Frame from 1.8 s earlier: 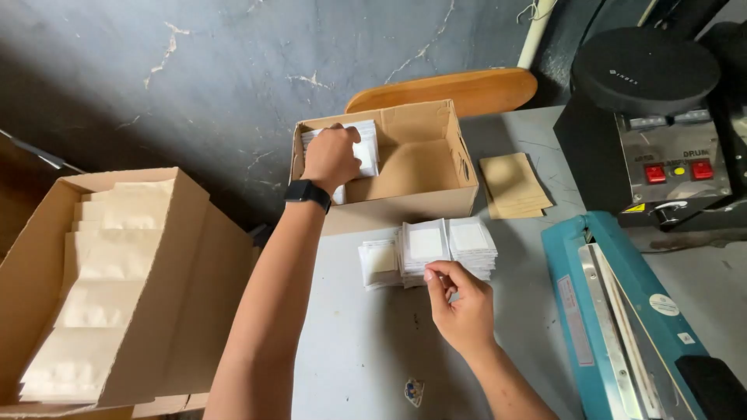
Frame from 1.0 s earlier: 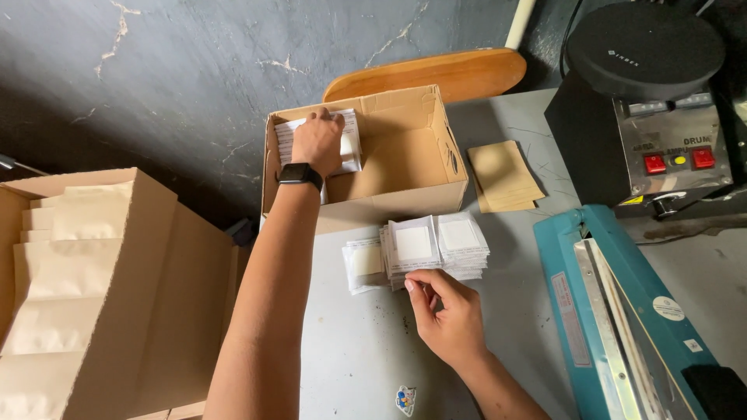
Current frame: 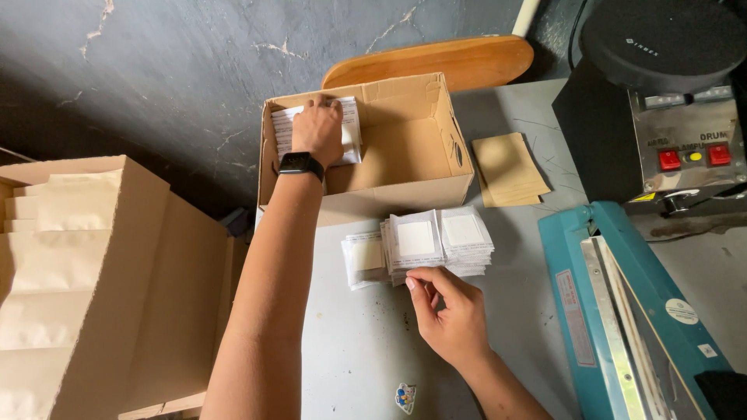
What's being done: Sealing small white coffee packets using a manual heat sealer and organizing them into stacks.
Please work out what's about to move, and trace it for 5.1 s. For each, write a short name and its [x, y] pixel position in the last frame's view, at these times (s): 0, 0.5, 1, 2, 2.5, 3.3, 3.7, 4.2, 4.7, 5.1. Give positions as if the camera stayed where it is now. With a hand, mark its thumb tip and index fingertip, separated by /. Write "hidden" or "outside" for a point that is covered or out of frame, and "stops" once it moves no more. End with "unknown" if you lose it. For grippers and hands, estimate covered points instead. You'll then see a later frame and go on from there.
small white coffee packet: hidden hidden [342, 144] [334, 259] [349, 259] [455, 398] outside [591, 327] [598, 338] [599, 335]
left hand: [330, 137]/[335, 107] [341, 142]/[335, 108] [325, 125]/[334, 123] [323, 235]/[324, 234] [334, 239]/[340, 241] [455, 360]/[459, 366] outside [604, 334]/[580, 295] [611, 340]/[592, 319] [609, 338]/[590, 316]
right hand: [414, 281]/[410, 285] [415, 280]/[411, 284] [416, 280]/[412, 284] [514, 373]/[501, 361] unknown

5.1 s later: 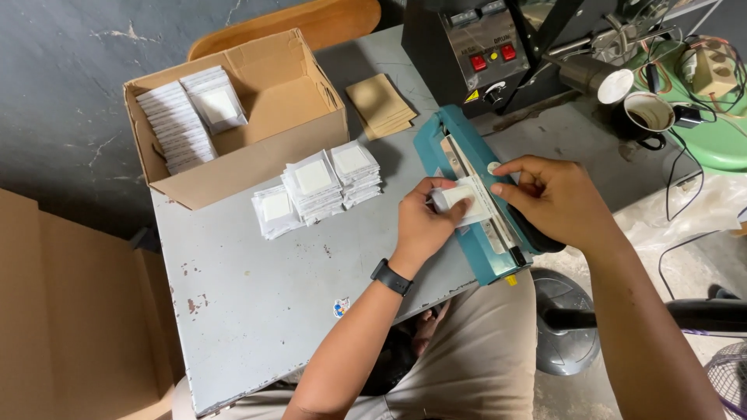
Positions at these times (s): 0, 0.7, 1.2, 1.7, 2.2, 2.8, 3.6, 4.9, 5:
left hand: [468, 201]/[454, 191] [466, 201]/[453, 190] [464, 203]/[452, 190] [451, 195]/[440, 184] [449, 195]/[444, 192] [454, 200]/[447, 193] [444, 197]/[438, 185] [432, 218]/[458, 210] [432, 218]/[458, 210]
right hand: [499, 188]/[496, 179] [495, 201]/[494, 178] [492, 200]/[493, 178] [496, 204]/[497, 182] [496, 202]/[500, 182] [502, 185]/[511, 172] [528, 162]/[535, 152] [514, 181]/[515, 178] [512, 183]/[513, 178]

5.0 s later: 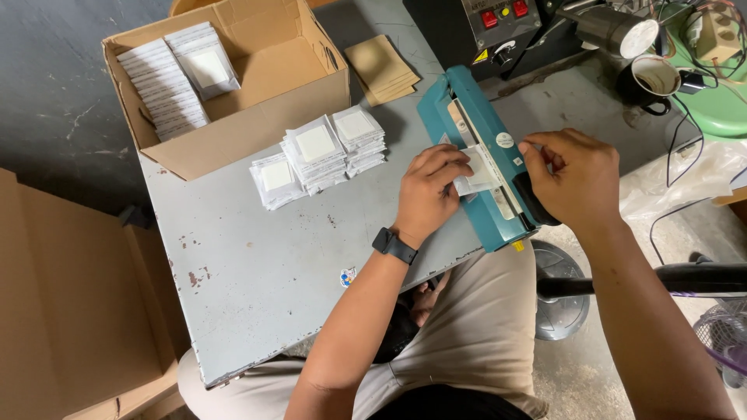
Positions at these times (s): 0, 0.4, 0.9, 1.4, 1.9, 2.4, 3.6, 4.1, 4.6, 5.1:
small white coffee packet: [473, 170] [472, 170] [470, 173] [468, 175] [468, 175] [465, 174] [387, 229] [393, 210] [380, 202] [374, 201]
teal heat sealer lever with black handle: [509, 149] [507, 152] [505, 152] [504, 152] [505, 151] [520, 133] stops
left hand: [441, 184]/[469, 175] [439, 183]/[467, 175] [446, 188]/[461, 172] [428, 185]/[448, 157] [459, 174]/[455, 169] [457, 175]/[452, 170] [377, 194]/[380, 227] [366, 188]/[378, 214] [377, 196]/[368, 184] [360, 188]/[355, 182]
right hand: [526, 146]/[527, 140] [524, 152]/[524, 145] [497, 170]/[514, 142] [499, 169]/[510, 142] [508, 163]/[514, 145] [550, 214]/[557, 203] [404, 201]/[408, 236] [413, 203]/[402, 208] [396, 217]/[402, 194] [396, 212]/[393, 220]

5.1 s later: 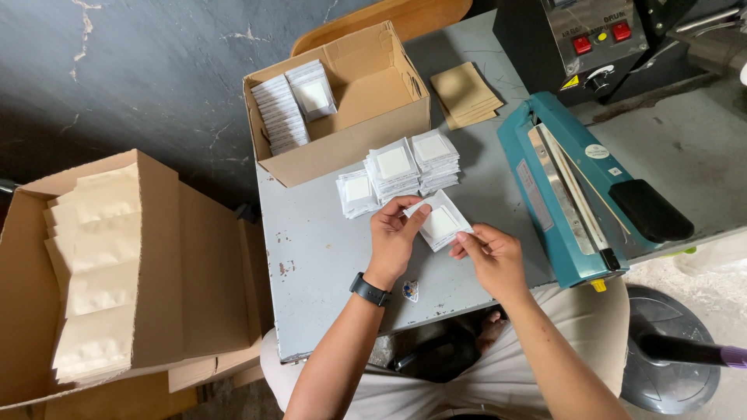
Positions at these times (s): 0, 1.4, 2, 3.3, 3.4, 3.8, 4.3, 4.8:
small white coffee packet: [439, 220] [416, 221] [340, 182] [352, 190] stops
left hand: [426, 207]/[422, 201] [407, 220]/[397, 201] [332, 170]/[324, 167] [379, 217]/[355, 174] [380, 218]/[355, 172] [380, 218]/[355, 172] [318, 172]/[322, 180] [295, 189]/[290, 173]
right hand: [459, 233]/[456, 241] [459, 238]/[455, 254] [458, 235]/[451, 239] [458, 235]/[454, 237] [458, 235]/[454, 238] [456, 236]/[452, 240] [449, 212]/[442, 206] [318, 86]/[320, 81]

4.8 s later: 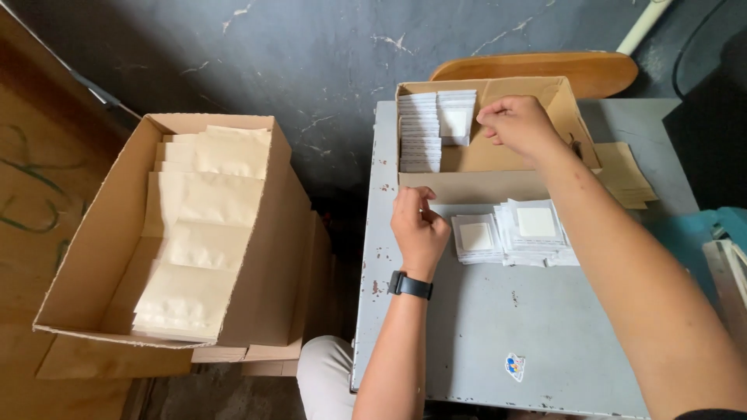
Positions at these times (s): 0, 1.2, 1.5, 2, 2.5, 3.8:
small white coffee packet: [454, 123] [529, 153] [580, 264] [676, 315] outside [734, 330]
left hand: [423, 216]/[432, 200] [484, 206]/[486, 193] [568, 274]/[569, 270] [652, 311]/[655, 291] [736, 318]/[739, 306] [728, 328]/[728, 315]
right hand: [484, 122]/[484, 118] [543, 169]/[547, 154] [595, 269]/[591, 272] [730, 394]/[704, 376] outside outside

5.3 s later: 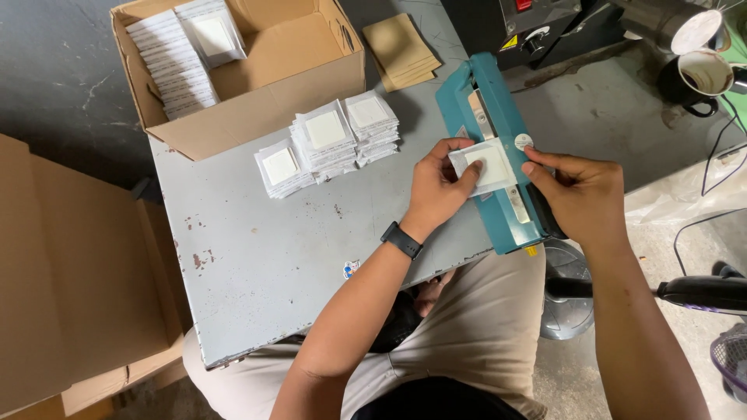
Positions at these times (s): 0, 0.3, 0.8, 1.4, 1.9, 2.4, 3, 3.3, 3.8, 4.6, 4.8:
small white coffee packet: [483, 167] [483, 166] [488, 159] [502, 177] [499, 171] [494, 172] [492, 174] [488, 175] [485, 176] [485, 172] [491, 178]
teal heat sealer lever with black handle: [526, 152] [529, 149] [539, 133] [540, 135] [534, 140] [528, 147] [527, 151] [525, 151] [525, 152] [539, 131] [539, 131]
left hand: [478, 164]/[473, 148] [480, 167]/[473, 148] [480, 164]/[472, 149] [469, 182]/[491, 177] [471, 172]/[496, 170] [467, 170]/[492, 170] [464, 171]/[489, 172] [463, 178]/[481, 155] [442, 158]/[462, 146] [474, 173]/[470, 164] [476, 181]/[468, 175]
right hand: [527, 164]/[531, 147] [532, 161]/[531, 147] [548, 131]/[543, 127] [549, 135]/[543, 129] [543, 148]/[537, 136] [534, 160]/[534, 139] [530, 165]/[533, 143] [529, 167]/[533, 144] [529, 167]/[534, 145] [604, 221]/[605, 203] [528, 272]/[531, 257]

